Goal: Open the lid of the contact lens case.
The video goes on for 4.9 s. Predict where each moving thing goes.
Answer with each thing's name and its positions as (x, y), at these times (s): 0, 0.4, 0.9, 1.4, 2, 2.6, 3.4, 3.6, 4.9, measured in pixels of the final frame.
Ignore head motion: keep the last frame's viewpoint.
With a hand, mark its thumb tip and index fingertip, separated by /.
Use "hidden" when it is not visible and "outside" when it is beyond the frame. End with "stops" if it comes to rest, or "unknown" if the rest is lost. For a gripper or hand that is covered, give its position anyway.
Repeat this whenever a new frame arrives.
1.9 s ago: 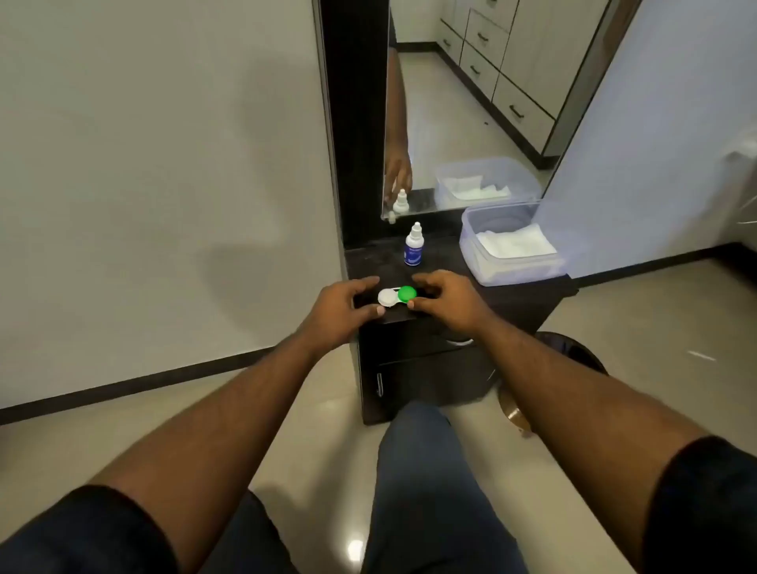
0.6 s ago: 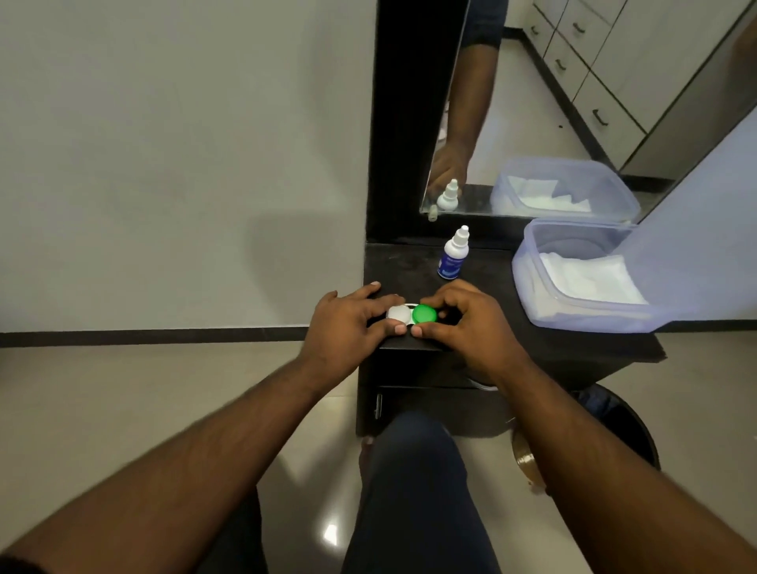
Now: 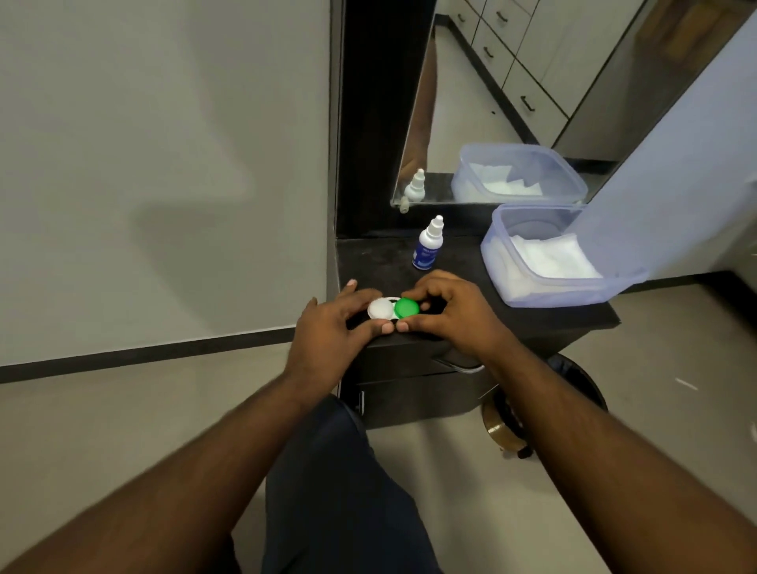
clear round lid: (380, 309) (381, 309) (381, 308) (378, 299) (377, 285) stops
left hand: (387, 320)/(380, 287) (382, 326)/(370, 275) (384, 325)/(375, 274) (390, 302)/(386, 283) (377, 265)/(376, 258) (383, 329)/(376, 297) (383, 331)/(384, 300) stops

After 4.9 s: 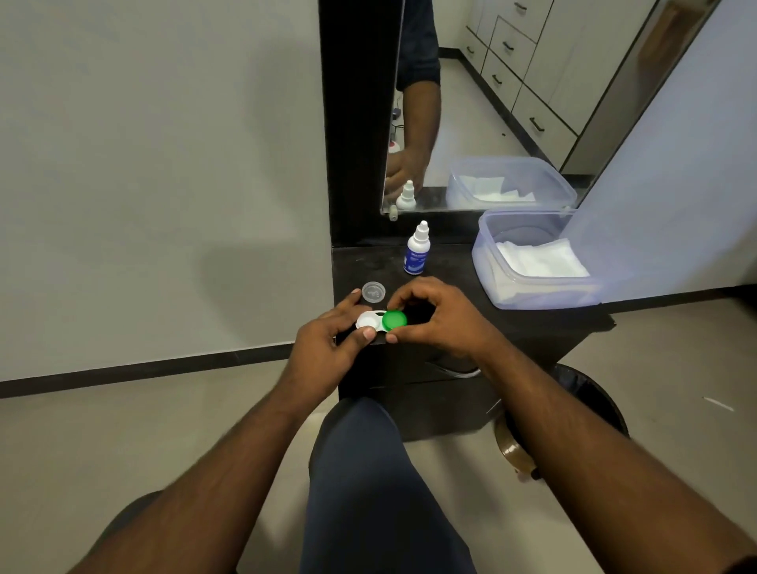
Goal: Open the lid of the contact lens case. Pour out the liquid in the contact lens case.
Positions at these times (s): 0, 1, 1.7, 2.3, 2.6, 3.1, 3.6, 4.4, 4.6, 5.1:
white contact lens case: (381, 321) (382, 322) (424, 309) (621, 357) (668, 365) (712, 373) (680, 368) (650, 348) (671, 324) (656, 353)
green round lid: (394, 320) (399, 290) stops
left hand: (370, 331)/(375, 304) (375, 332)/(377, 301) (415, 315)/(415, 280) (604, 364)/(615, 335) (655, 368)/(671, 340) (610, 342)/(608, 322) (584, 324)/(587, 317) (569, 330)/(586, 326) (574, 331)/(591, 323) (575, 346)/(605, 329)
right hand: (388, 338)/(389, 311) (406, 279)/(413, 273) (436, 348)/(443, 302) (607, 357)/(616, 333) (663, 377)/(666, 341) (699, 385)/(723, 359) (672, 373)/(679, 353) (660, 356)/(652, 339) (677, 325)/(675, 312) (643, 367)/(654, 336)

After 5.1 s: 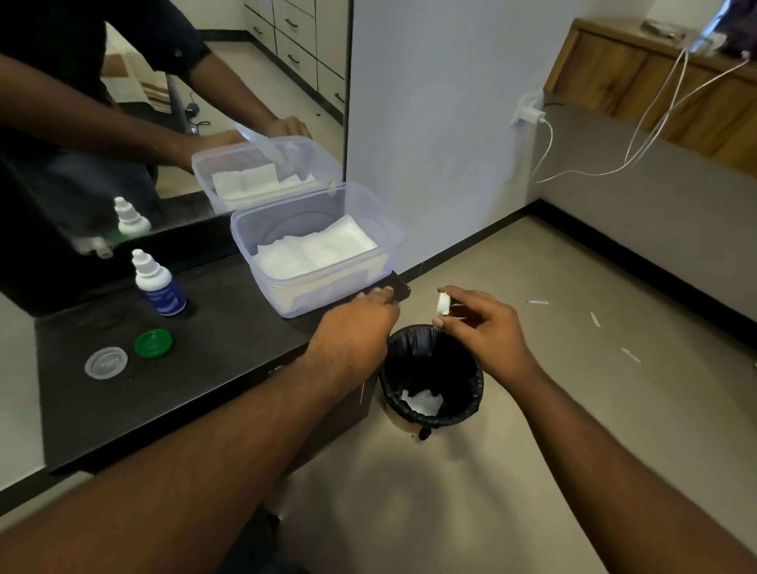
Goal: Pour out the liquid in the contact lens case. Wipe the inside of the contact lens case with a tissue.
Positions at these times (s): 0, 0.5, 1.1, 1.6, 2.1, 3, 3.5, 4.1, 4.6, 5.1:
white contact lens case: (444, 304) (269, 355) (219, 328) (215, 327) (212, 325) (110, 371) (119, 375) (110, 386) (112, 380) (121, 380)
white tissue: hidden hidden hidden (307, 251) (288, 237) (117, 479) (177, 382) (146, 420) (147, 413) (162, 431)
left hand: (375, 326)/(399, 297) (259, 330)/(267, 329) (200, 320)/(213, 324) (195, 316)/(207, 316) (195, 315)/(204, 317) (95, 367)/(102, 367) (105, 366)/(103, 365) (102, 383)/(110, 355) (100, 389)/(119, 360) (115, 382)/(128, 354)
right hand: (437, 322)/(438, 289) (273, 376)/(278, 329) (293, 215)/(292, 212) (311, 260)/(327, 243) (278, 233)/(297, 215) (135, 395)/(40, 415) (129, 362)/(136, 331) (102, 390)/(101, 368) (142, 402)/(112, 384) (118, 396)/(117, 380)

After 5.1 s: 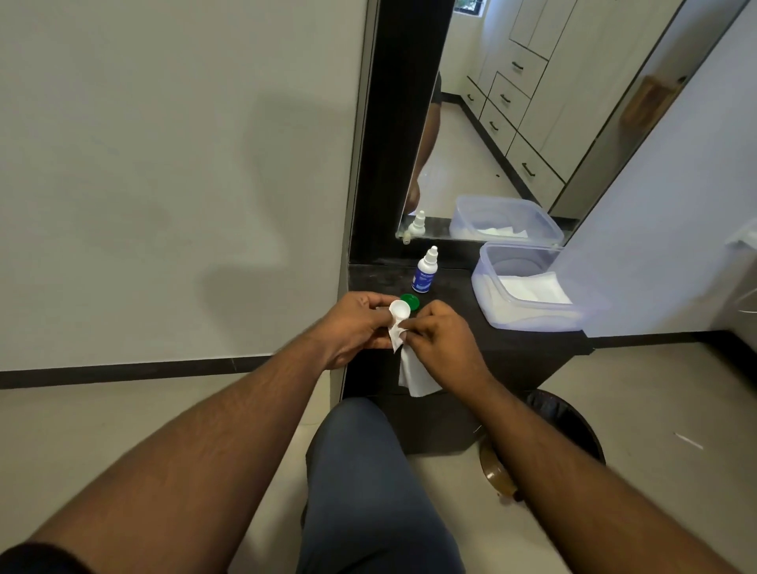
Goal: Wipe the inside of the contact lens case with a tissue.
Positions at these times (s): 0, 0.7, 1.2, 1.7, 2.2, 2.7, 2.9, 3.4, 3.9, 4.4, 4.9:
white tissue: (413, 361) (414, 366) (392, 372) (396, 332) (402, 337) (434, 358) (435, 352) (397, 331) (397, 330) (396, 335) (391, 329)
left hand: (399, 319)/(405, 306) (396, 321)/(407, 313) (398, 324)/(404, 312) (394, 325)/(401, 318) (391, 323)/(399, 315) (392, 329)/(396, 316) (393, 329)/(397, 316) (393, 327)/(399, 315) (396, 325)/(406, 316) (393, 325)/(402, 314) (384, 326)/(392, 308)
right hand: (402, 328)/(398, 319) (433, 369)/(408, 333) (409, 343)/(395, 330) (408, 341)/(401, 324) (423, 363)/(402, 330) (438, 317)/(427, 311) (433, 312)/(424, 309) (420, 337)/(398, 326) (426, 343)/(404, 328) (417, 352)/(409, 341) (395, 343)/(389, 343)

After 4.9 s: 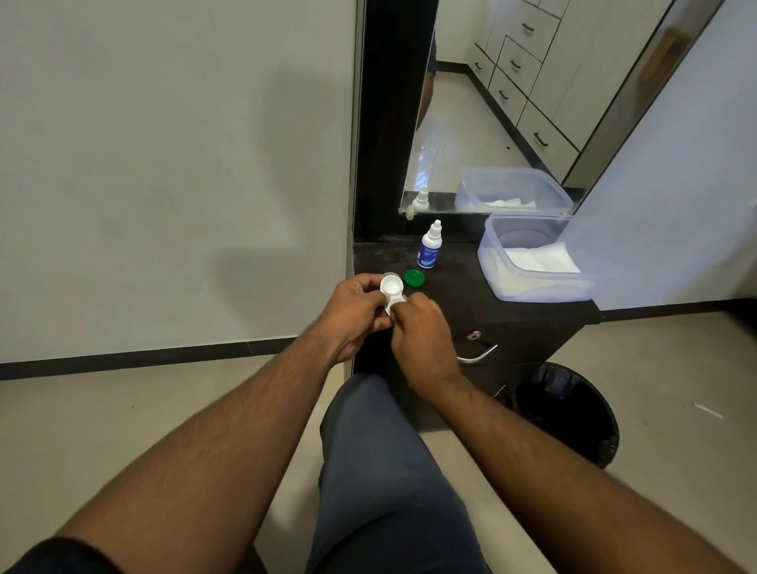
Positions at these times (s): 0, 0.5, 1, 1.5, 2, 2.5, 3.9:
white contact lens case: (393, 296) (387, 302) (391, 308) (389, 310) (388, 309) (390, 309) (391, 314)
white tissue: (396, 304) (414, 335) (412, 327) (409, 352) (394, 317) (425, 360) (424, 371)
left hand: (389, 301)/(397, 283) (387, 309)/(386, 271) (396, 311)/(395, 284) (393, 314)/(393, 287) (391, 309)/(390, 285) (393, 314)/(391, 287) (384, 321)/(395, 298)
right hand: (400, 318)/(394, 318) (426, 293)/(422, 284) (401, 309)/(399, 297) (406, 307)/(401, 309) (399, 315)/(396, 312) (407, 322)/(403, 324) (410, 339)/(403, 337)

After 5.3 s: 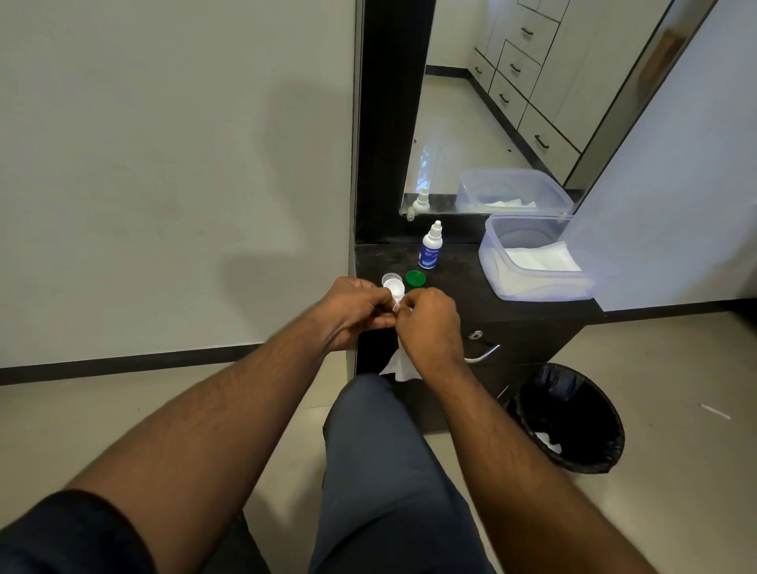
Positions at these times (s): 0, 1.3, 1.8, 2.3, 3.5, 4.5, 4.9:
white contact lens case: (395, 297) (405, 303) (407, 306) (406, 308) (410, 320) (399, 317) (402, 314)
white tissue: (401, 361) (441, 341) (430, 347) (436, 344) (426, 322) (410, 305) (410, 298)
left hand: (391, 308)/(391, 305) (403, 305)/(406, 305) (403, 305)/(402, 306) (404, 311)/(405, 310) (403, 317)/(406, 321) (397, 303)/(400, 313) (404, 303)/(405, 308)
right hand: (401, 303)/(403, 306) (417, 321)/(406, 311) (416, 317)/(412, 309) (422, 325)/(412, 316) (419, 317)/(408, 304) (420, 327)/(407, 309) (439, 336)/(414, 305)

